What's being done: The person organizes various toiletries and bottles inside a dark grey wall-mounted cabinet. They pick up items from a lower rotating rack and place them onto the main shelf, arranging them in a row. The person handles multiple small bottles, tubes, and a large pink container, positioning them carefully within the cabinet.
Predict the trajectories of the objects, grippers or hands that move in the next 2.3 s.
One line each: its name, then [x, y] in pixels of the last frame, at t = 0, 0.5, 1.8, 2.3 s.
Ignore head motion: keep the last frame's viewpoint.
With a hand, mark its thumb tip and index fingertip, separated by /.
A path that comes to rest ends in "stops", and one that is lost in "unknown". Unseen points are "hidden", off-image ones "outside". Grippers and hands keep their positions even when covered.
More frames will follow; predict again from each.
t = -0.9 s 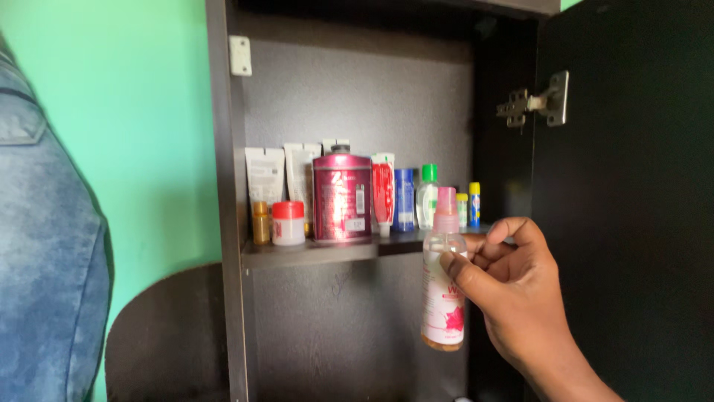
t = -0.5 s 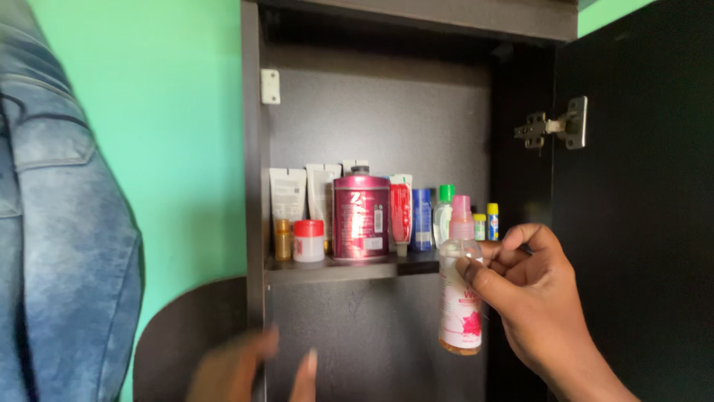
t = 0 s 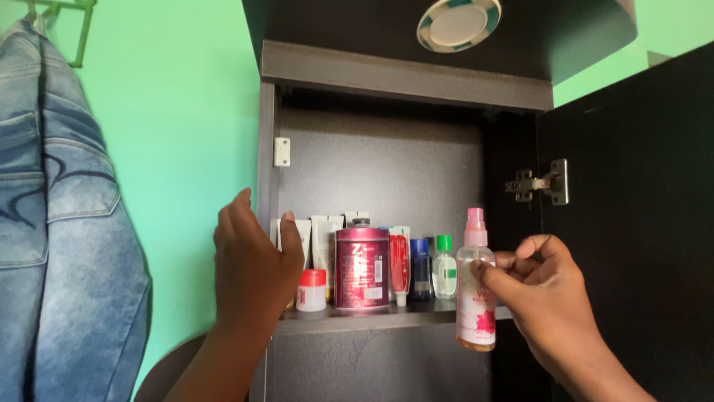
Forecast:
clear spray bottle with pink cap: [476, 288] [445, 259] [428, 263] [428, 263]
right hand: [488, 266]/[515, 254] [451, 239]/[479, 230] [445, 250]/[461, 242] [426, 277]/[453, 261]

